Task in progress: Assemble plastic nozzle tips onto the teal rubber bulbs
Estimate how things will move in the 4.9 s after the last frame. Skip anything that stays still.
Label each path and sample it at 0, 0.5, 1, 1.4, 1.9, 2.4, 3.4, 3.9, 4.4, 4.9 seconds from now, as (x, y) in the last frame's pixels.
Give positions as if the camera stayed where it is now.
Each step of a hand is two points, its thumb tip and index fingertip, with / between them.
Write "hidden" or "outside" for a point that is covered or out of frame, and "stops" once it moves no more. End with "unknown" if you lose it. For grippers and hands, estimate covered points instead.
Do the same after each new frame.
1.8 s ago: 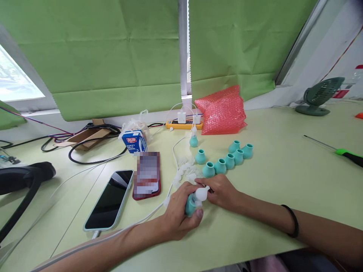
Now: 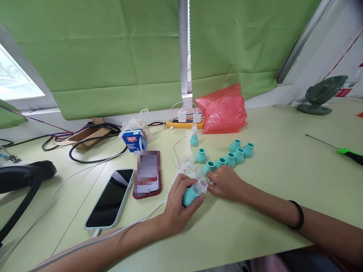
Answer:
teal rubber bulb: (191, 196) (194, 201) (202, 209) (208, 225) (208, 214) (209, 206) (215, 154) stops
teal rubber bulb: (194, 141) (194, 141) (194, 141) (194, 141) (194, 141) (194, 141) (194, 141) (194, 141) (189, 130) (194, 201)
clear plastic collar: (201, 186) (207, 193) (217, 203) (222, 196) (218, 144) (198, 160) hidden hidden hidden hidden
white nozzle tip: (195, 128) (195, 128) (195, 128) (195, 128) (195, 128) (195, 128) (195, 128) (195, 128) (197, 119) (212, 182)
clear plastic collar: (195, 133) (195, 133) (195, 133) (195, 133) (195, 133) (195, 133) (195, 133) (195, 133) (194, 123) (204, 189)
left hand: (201, 197)/(200, 187) (204, 202)/(202, 193) (211, 214)/(210, 207) (216, 232)/(217, 221) (220, 227)/(216, 203) (213, 218)/(213, 204) (210, 218)/(207, 220) (210, 216)/(206, 216) (207, 217)/(212, 211) (205, 206)/(205, 187)
right hand: (201, 179)/(215, 185) (202, 202)/(215, 207) (209, 201)/(221, 212) (214, 178)/(224, 196) (212, 149)/(222, 150) (199, 166)/(197, 162) (215, 151)/(216, 151) (201, 136)/(199, 119) (194, 127)/(193, 119) (205, 197)/(204, 186)

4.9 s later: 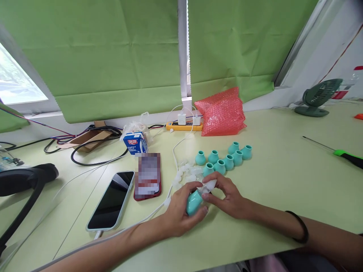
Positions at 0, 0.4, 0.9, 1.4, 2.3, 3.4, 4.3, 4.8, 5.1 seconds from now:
teal rubber bulb: (194, 202) (192, 199) (193, 204) (189, 195) (194, 202) (196, 198) (193, 199) stops
white nozzle tip: (210, 184) (208, 183) (219, 178) (210, 183) hidden hidden hidden hidden hidden
clear plastic collar: (203, 191) (202, 190) (205, 195) (197, 184) (199, 192) (197, 182) (192, 181) (195, 185) (193, 181)
left hand: (204, 207)/(204, 189) (201, 199)/(201, 187) (202, 205)/(202, 191) (197, 193)/(195, 175) (198, 202)/(201, 186) (196, 183)/(199, 173) (191, 183)/(193, 170) (195, 190)/(196, 174) (193, 185)/(194, 171)
right hand: (204, 198)/(204, 188) (208, 173)/(208, 182) (213, 166)/(217, 181) (206, 183)/(206, 184) (205, 199)/(206, 203) (202, 186)/(197, 180) (198, 188)/(193, 180) (202, 196)/(197, 188) (201, 191)/(195, 182)

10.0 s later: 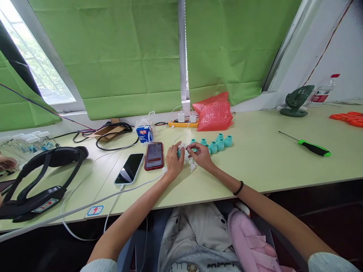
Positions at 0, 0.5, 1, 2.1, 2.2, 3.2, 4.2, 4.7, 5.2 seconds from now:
teal rubber bulb: (179, 153) (179, 153) (179, 153) (179, 154) (179, 153) (174, 150) (183, 158) (188, 159) (188, 159)
clear plastic collar: (183, 147) (183, 147) (183, 147) (183, 148) (183, 147) (176, 142) (189, 152) (191, 154) (194, 155)
left hand: (183, 149)/(182, 143) (184, 149)/(183, 143) (183, 149)/(183, 143) (183, 149)/(183, 144) (183, 149)/(183, 144) (175, 144)/(174, 139) (188, 155)/(187, 156) (191, 161)/(191, 163) (191, 162)/(191, 163)
right hand: (188, 150)/(187, 149) (188, 151)/(188, 151) (188, 150)/(186, 150) (188, 151)/(185, 150) (188, 151)/(186, 151) (188, 151)/(187, 152) (187, 150)/(189, 155) (189, 149)/(197, 157) unknown

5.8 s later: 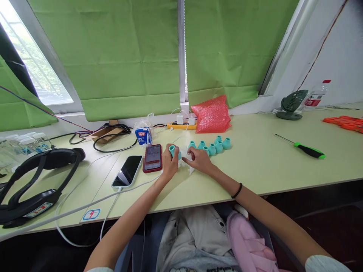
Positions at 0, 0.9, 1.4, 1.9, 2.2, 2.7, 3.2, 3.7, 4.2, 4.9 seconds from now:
teal rubber bulb: (174, 152) (174, 143) (192, 125) (197, 137) stops
teal rubber bulb: (192, 145) (192, 145) (192, 145) (192, 145) (192, 145) (189, 141) stops
left hand: (177, 147)/(178, 150) (181, 144)/(174, 140) (186, 156)/(187, 141) (186, 169)/(192, 162) (178, 169)/(185, 161) (177, 168)/(180, 167) (176, 168)/(180, 162) (176, 169)/(180, 159) (176, 165)/(180, 162) (165, 160)/(168, 156)
right hand: (183, 159)/(188, 157) (185, 148)/(185, 139) (193, 124)/(195, 125) (196, 132)/(196, 130) (184, 161)/(176, 154) (180, 168)/(174, 156) (179, 166)/(175, 152) (180, 163)/(176, 155) (185, 162)/(182, 159) (183, 175)/(174, 167)

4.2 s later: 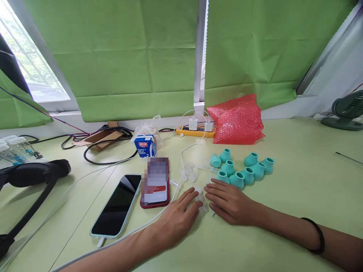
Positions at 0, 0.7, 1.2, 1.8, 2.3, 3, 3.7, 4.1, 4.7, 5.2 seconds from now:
white nozzle tip: hidden hidden hidden hidden hidden (211, 201) (214, 207) (214, 211) stops
left hand: (196, 210)/(202, 204) (179, 214)/(185, 204) (172, 200)/(177, 195) (196, 211)/(201, 205) (194, 206)/(204, 195) (206, 246)/(214, 237) (198, 217)/(208, 211) (201, 216)/(205, 210) (199, 212)/(202, 205) (204, 218)/(205, 210)
right hand: (212, 205)/(204, 197) (212, 238)/(192, 215) (190, 242)/(175, 221) (213, 209)/(208, 202) (214, 208)/(209, 202) (218, 210)/(210, 204) (209, 206)/(203, 199) (208, 210)/(207, 205) (211, 209)/(210, 208) (209, 210)/(206, 211)

